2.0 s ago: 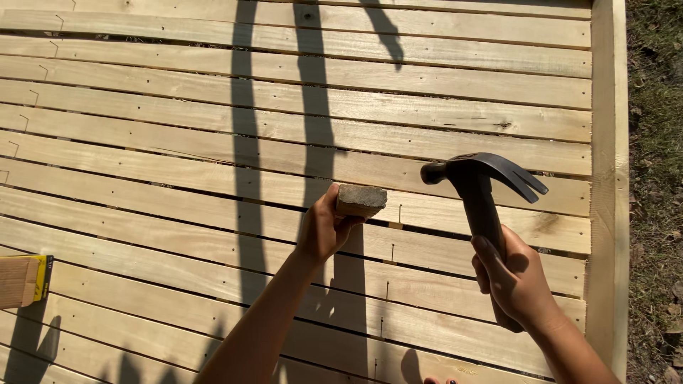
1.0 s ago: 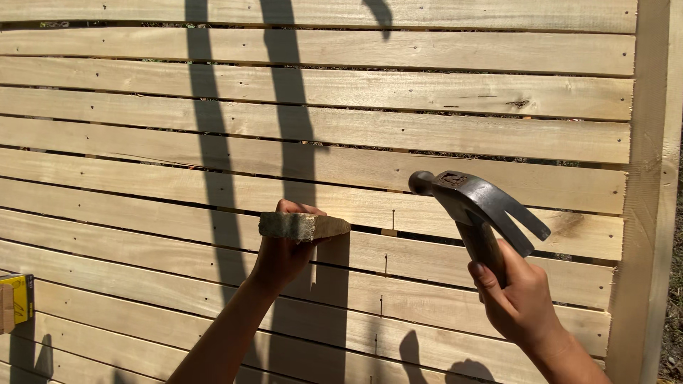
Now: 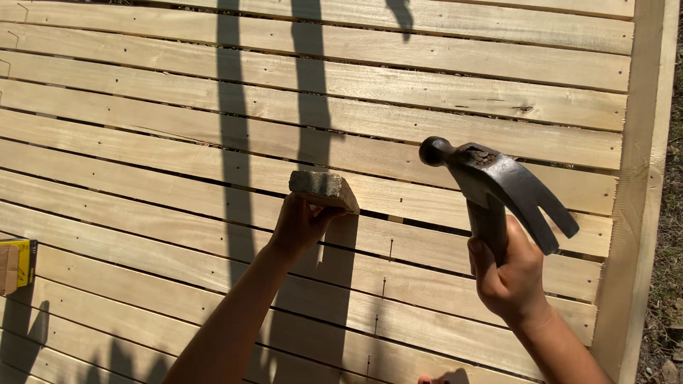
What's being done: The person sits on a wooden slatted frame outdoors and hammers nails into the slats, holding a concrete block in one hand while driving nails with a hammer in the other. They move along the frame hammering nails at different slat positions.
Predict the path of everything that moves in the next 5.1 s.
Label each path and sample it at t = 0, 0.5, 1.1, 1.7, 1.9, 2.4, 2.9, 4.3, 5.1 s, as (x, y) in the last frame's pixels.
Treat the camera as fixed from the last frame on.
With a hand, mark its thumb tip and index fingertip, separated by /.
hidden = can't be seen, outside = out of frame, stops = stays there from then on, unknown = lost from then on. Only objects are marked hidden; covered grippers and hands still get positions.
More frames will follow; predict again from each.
claw hammer with wooden handle: (488, 209) (493, 226) (470, 223) (449, 276) (547, 322) (423, 277) (428, 265) (480, 243) (495, 304)
wedge-tipped wooden block: (324, 190) (333, 183) (319, 220) (352, 237) (362, 233) (342, 239) (347, 239) (340, 230) (313, 245)
left hand: (344, 211)/(338, 196) (345, 203)/(337, 183) (337, 242)/(328, 218) (360, 250)/(343, 221) (360, 248)/(342, 223) (355, 249)/(340, 230) (354, 251)/(334, 222) (346, 251)/(340, 222) (320, 273)/(318, 246)
right hand: (477, 240)/(479, 233) (492, 237)/(484, 255) (473, 248)/(464, 259) (456, 330)/(471, 317) (508, 381)/(487, 344) (444, 329)/(447, 322) (443, 319)/(448, 315) (474, 262)/(475, 274) (494, 333)/(503, 366)

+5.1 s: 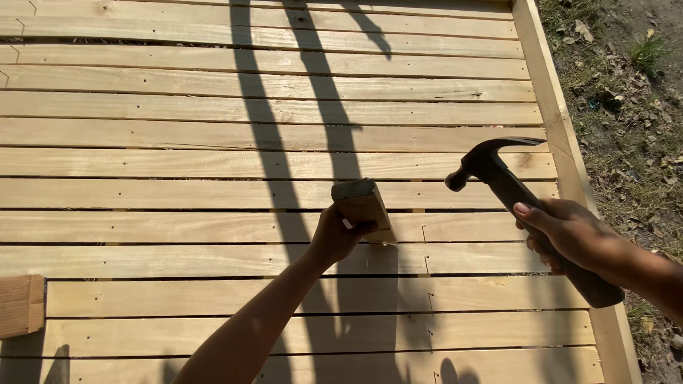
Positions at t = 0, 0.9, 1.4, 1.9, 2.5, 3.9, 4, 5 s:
claw hammer with wooden handle: (512, 194) (480, 254) (486, 240) (509, 228) (541, 227) (461, 273) (471, 279) (477, 269)
wedge-tipped wooden block: (363, 207) (396, 240) (403, 236) (390, 238) (383, 245) (370, 226) (370, 225) (338, 254)
left hand: (374, 227)/(366, 208) (405, 246)/(390, 236) (401, 246)/(387, 236) (396, 248)/(386, 242) (391, 250)/(384, 243) (380, 242)/(373, 224) (380, 239)/(371, 220) (357, 271)/(353, 257)
right hand: (519, 209)/(529, 235) (499, 300)/(515, 297) (500, 288)/(505, 279) (516, 265)/(519, 275) (522, 272)/(522, 265) (458, 283)/(456, 298) (469, 289)/(465, 303) (477, 278)/(472, 292)

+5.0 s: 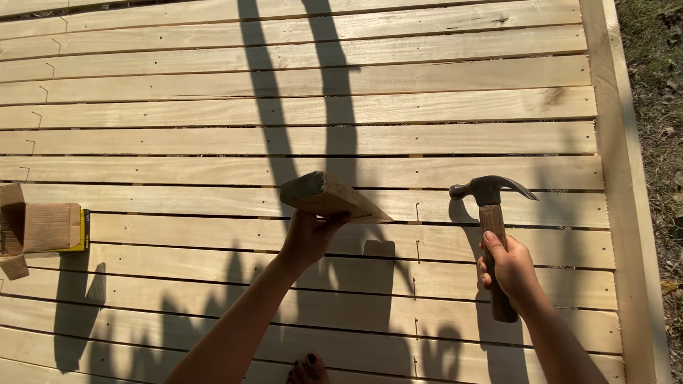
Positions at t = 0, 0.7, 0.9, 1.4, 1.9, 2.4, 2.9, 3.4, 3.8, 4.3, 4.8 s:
claw hammer with wooden handle: (492, 224) (457, 242) (602, 199) (527, 197) (504, 217) (491, 222) (450, 218) (452, 194) (439, 209) (443, 229) (446, 224)
wedge-tipped wooden block: (331, 198) (378, 213) (399, 214) (373, 218) (390, 195) (319, 162) (343, 151) (339, 138) (296, 147) (327, 196) (343, 247)
left hand: (349, 216)/(347, 203) (388, 225)/(371, 211) (388, 224)/(370, 210) (373, 227)/(362, 215) (383, 211)/(372, 189) (338, 178)/(330, 161) (361, 173)/(349, 157) (352, 158)/(336, 136) (320, 164)/(300, 146) (348, 208)/(328, 188) (360, 254)/(349, 241)
right hand: (490, 233)/(484, 249) (495, 304)/(504, 285) (540, 273)/(529, 229) (526, 239)/(519, 244) (503, 244)/(498, 254) (486, 252)/(488, 258) (455, 243)/(468, 238) (460, 224)/(471, 225) (453, 232)/(468, 227) (453, 250)/(464, 249) (454, 246)/(465, 246)

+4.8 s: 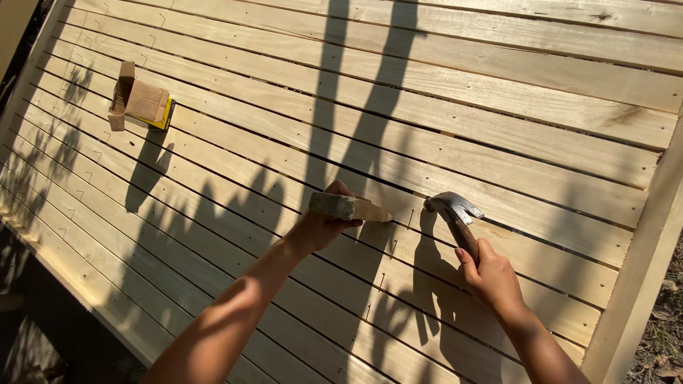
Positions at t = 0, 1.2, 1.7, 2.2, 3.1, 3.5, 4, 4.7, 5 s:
claw hammer with wooden handle: (461, 228) (430, 212) (458, 212) (490, 244) (442, 224) (479, 168) (478, 161) (490, 206) (499, 207)
wedge-tipped wooden block: (348, 208) (385, 195) (381, 193) (372, 200) (368, 190) (364, 187) (363, 183) (353, 187) (350, 224)
left hand: (360, 220)/(355, 205) (383, 207)/(371, 175) (380, 209)/(373, 176) (374, 215)/(365, 193) (372, 207)/(369, 181) (371, 207)/(368, 187) (369, 204)/(368, 180) (357, 209)/(357, 185) (357, 242)/(358, 225)
right hand: (460, 251)/(472, 256) (438, 257)/(459, 253) (462, 259)/(477, 264) (463, 260)/(465, 249) (447, 246)/(460, 244) (468, 203)/(479, 207) (471, 190)/(484, 197) (485, 224)/(484, 238) (502, 239)/(495, 244)

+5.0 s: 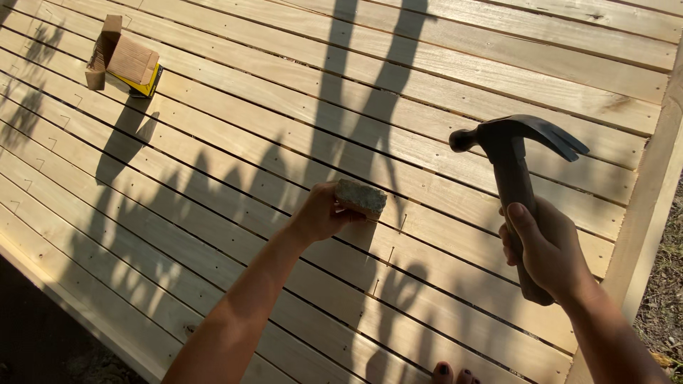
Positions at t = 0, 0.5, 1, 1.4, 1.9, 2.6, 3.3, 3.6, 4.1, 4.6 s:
claw hammer with wooden handle: (513, 181) (517, 217) (505, 191) (467, 221) (452, 215) (438, 225) (484, 215) (479, 210) (465, 187) (472, 209)
wedge-tipped wooden block: (361, 199) (384, 201) (376, 200) (363, 211) (361, 202) (355, 200) (313, 184) (306, 203) (340, 197) (306, 224)
left hand: (367, 217)/(368, 200) (380, 219)/(382, 191) (374, 218)/(374, 194) (366, 222)/(361, 208) (368, 216)/(363, 201) (369, 223)/(361, 193) (366, 183)/(332, 164) (346, 203)/(316, 186) (372, 203)/(341, 185) (346, 231)/(317, 211)
right hand: (518, 210)/(506, 218) (519, 271)/(510, 267) (508, 239)/(502, 242) (473, 253)/(478, 256) (460, 242)/(470, 246) (448, 247)/(452, 244) (481, 231)/(474, 243) (475, 223)/(470, 235) (462, 210)/(466, 194) (470, 213)/(466, 233)

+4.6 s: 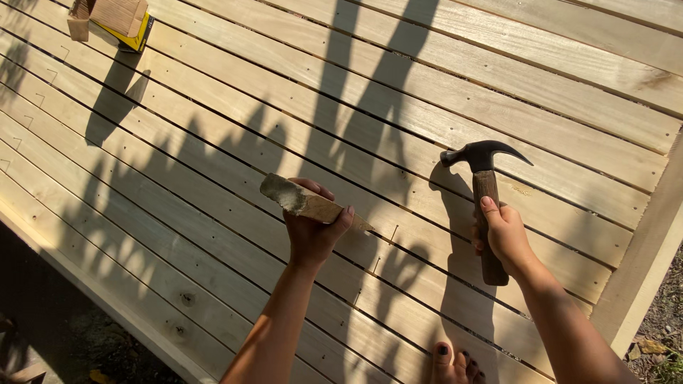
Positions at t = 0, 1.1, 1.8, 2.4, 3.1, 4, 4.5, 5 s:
claw hammer with wooden handle: (486, 192) (451, 223) (468, 225) (494, 207) (434, 245) (429, 232) (490, 143) (537, 176)
wedge-tipped wooden block: (307, 202) (330, 220) (332, 226) (334, 224) (333, 225) (302, 175) (409, 121) (429, 153)
left hand: (350, 211)/(320, 188) (368, 225)/(338, 208) (368, 228)/(340, 211) (371, 227)/(342, 208) (372, 225)/(343, 209) (339, 186)/(308, 162) (434, 146)/(396, 121) (442, 175)/(466, 139)
right hand: (483, 196)/(477, 218) (451, 253)/(457, 247) (468, 266)/(457, 241) (488, 250)/(488, 227) (446, 264)/(451, 256) (440, 258)/(452, 260) (460, 172)/(466, 166) (500, 196)/(508, 191)

